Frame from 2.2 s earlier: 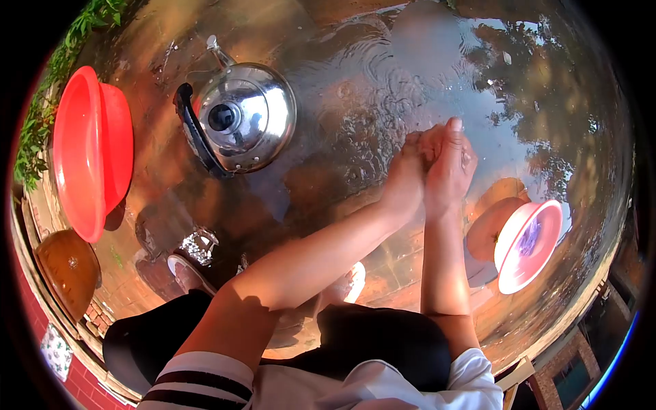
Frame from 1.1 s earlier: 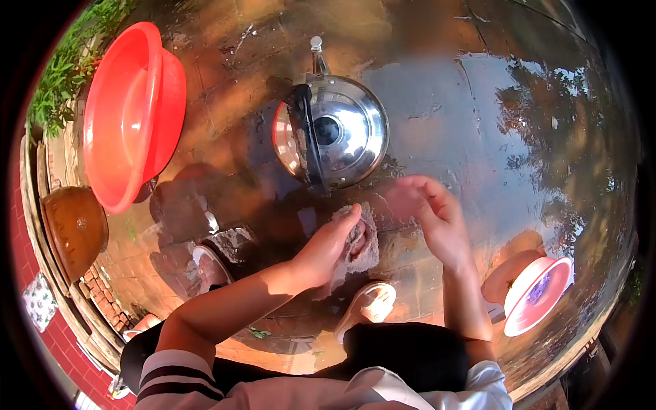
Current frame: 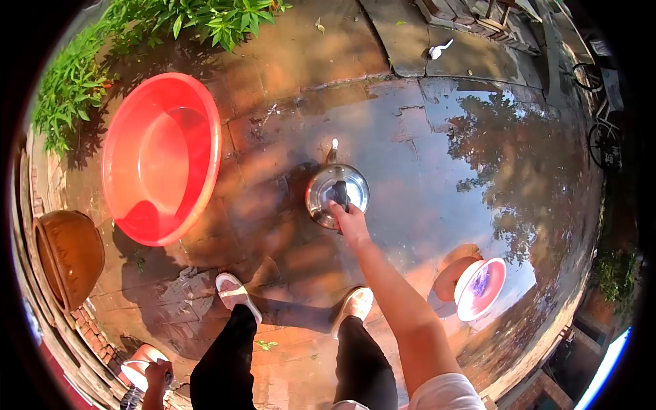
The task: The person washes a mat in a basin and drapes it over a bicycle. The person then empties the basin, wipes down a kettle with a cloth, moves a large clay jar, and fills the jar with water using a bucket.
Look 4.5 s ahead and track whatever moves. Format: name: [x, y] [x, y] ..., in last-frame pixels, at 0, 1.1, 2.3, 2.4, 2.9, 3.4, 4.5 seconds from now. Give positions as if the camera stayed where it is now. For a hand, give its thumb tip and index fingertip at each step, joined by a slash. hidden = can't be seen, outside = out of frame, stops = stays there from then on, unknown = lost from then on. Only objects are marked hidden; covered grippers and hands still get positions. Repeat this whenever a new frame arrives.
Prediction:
stainless steel kettle: [337, 195] [528, 387] [620, 244] [620, 224] hidden hidden hidden
grey cloth: [166, 379] hidden outside outside hidden hidden hidden
left hand: [166, 366]/[163, 369] outside outside outside unknown
right hand: [334, 203]/[337, 214] [546, 395]/[542, 393] [634, 248]/[632, 251] [634, 224]/[633, 230] unknown

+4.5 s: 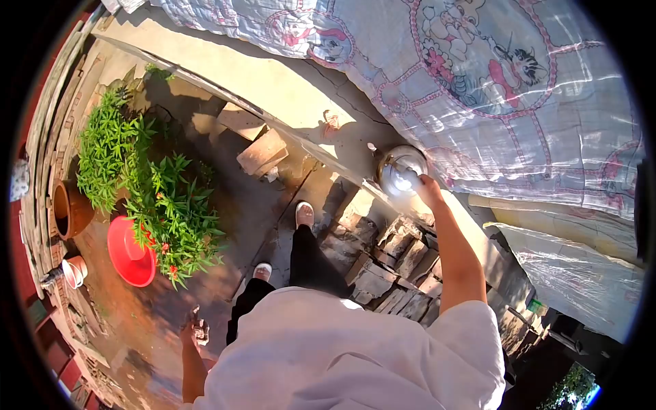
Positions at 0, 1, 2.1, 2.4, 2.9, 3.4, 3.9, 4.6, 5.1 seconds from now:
stainless steel kettle: [402, 170] [356, 223] hidden hidden hidden hidden hidden hidden hidden
grey cloth: [200, 330] [207, 368] [218, 404] [172, 401] [119, 389] [100, 368] [78, 340] [67, 314] [64, 322]
left hand: [195, 320]/[196, 320] [194, 362]/[199, 361] [218, 407]/[222, 407] [181, 404]/[183, 402] [116, 389]/[117, 386] [96, 366]/[98, 364] [75, 335]/[76, 334] [64, 308]/[67, 310] [61, 318]/[63, 318]
right hand: [413, 186]/[416, 181] [316, 240]/[319, 239] [111, 331]/[113, 331] [96, 357]/[98, 356] [124, 338]/[127, 337] [69, 310]/[70, 309] [98, 332]/[100, 332] [76, 313]/[77, 312] [76, 309]/[77, 309]

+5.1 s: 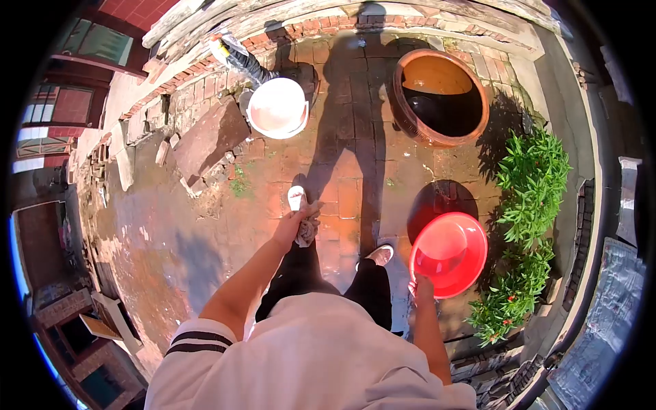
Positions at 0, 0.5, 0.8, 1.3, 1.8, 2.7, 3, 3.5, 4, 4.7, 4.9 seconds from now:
grey cloth: [306, 228] [225, 242] [237, 236] [278, 294] [285, 313] [399, 277] [417, 236] [418, 230] [412, 245] stops
left hand: [305, 210]/[313, 215] [175, 215]/[180, 217] [169, 214]/[177, 214] [219, 286]/[227, 284] [225, 356]/[227, 354] [346, 366]/[351, 363] [377, 332]/[377, 328] [446, 295]/[448, 290] [396, 243]/[391, 240] [177, 195]/[177, 196] [178, 181]/[179, 185]
right hand: [416, 273]/[416, 274] [327, 197]/[334, 196] [311, 158]/[316, 158] [361, 140]/[362, 140] [300, 145]/[303, 146] [186, 261]/[188, 259] [193, 290]/[192, 290] [228, 311]/[225, 309] [271, 342]/[268, 340] [274, 330]/[274, 327] [278, 301]/[280, 298]

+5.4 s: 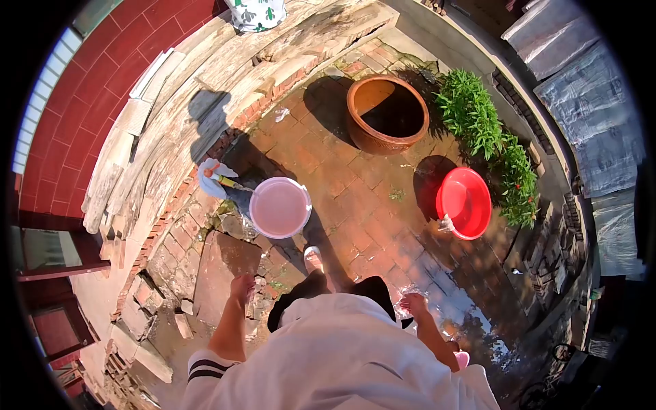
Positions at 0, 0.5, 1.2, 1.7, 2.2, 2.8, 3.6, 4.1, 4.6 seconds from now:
large brown clay jar: [386, 114] [386, 114] [386, 114] [385, 116] [382, 120] [355, 129] [333, 124] [327, 119] [318, 106]
left hand: [249, 275]/[250, 276] [253, 265]/[254, 268] [331, 114]/[329, 120] [366, 81]/[356, 79] [354, 91]/[348, 87] [336, 151]/[331, 156] [361, 144]/[364, 145] [348, 135]/[349, 138] [298, 117]/[293, 124]
right hand: [406, 295]/[404, 296] [404, 265]/[404, 267] [427, 114]/[426, 116] [420, 114]/[427, 118] [418, 118]/[421, 120] [369, 87]/[369, 80] [302, 91]/[297, 89] [299, 84]/[295, 81] [322, 68]/[324, 65]

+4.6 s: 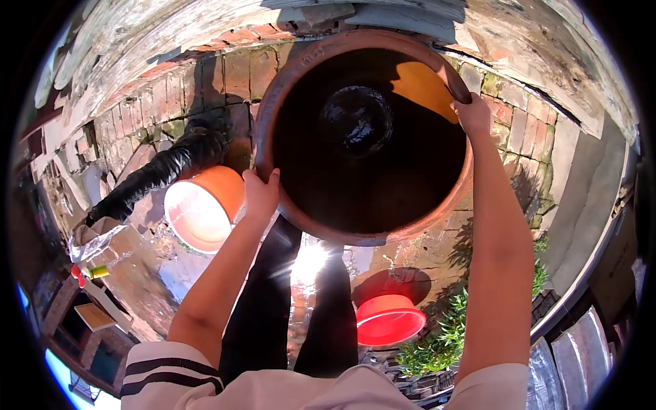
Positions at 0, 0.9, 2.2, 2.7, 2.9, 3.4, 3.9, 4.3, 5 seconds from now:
large brown clay jar: [365, 137] [384, 133] [402, 138] stops
pink plastic bucket with white handle: [204, 208] [204, 208] [204, 208] [204, 208] [204, 208] [204, 208] [204, 208] [205, 216] [224, 238]
left hand: [275, 170]/[257, 171] [292, 119]/[273, 116] [258, 262]/[263, 260] [210, 265]/[224, 259] [204, 255]/[214, 243] [209, 254]/[216, 244] [140, 293]/[141, 288] [82, 296]/[80, 295] [194, 278]/[198, 282]
right hand: [454, 103]/[465, 100] [475, 157]/[490, 153] [428, 219]/[427, 208] [268, 284]/[270, 280] [237, 279]/[240, 276] [216, 273]/[218, 269] [175, 276]/[183, 266] [164, 267]/[172, 258] [169, 297]/[178, 292]

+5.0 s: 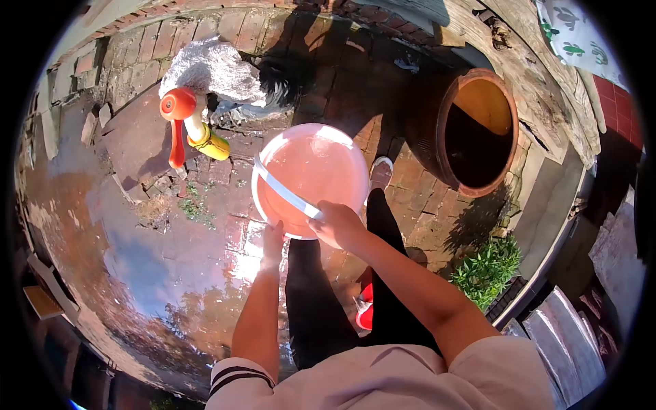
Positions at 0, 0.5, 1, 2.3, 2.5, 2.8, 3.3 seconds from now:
pink plastic bucket with white handle: [311, 180] [437, 199] [484, 172] [469, 154] [460, 171] [383, 194] [274, 162]
left hand: [282, 219]/[283, 226] [457, 256]/[450, 252] [547, 211]/[542, 206] [551, 159]/[546, 162] [544, 189]/[538, 190] [360, 257]/[360, 259] [156, 234]/[139, 208]
right hand: [311, 220]/[321, 215] [544, 261]/[526, 252] [578, 201]/[562, 198] [567, 155]/[562, 171] [558, 187]/[550, 200] [435, 238]/[436, 238] [261, 218]/[268, 204]

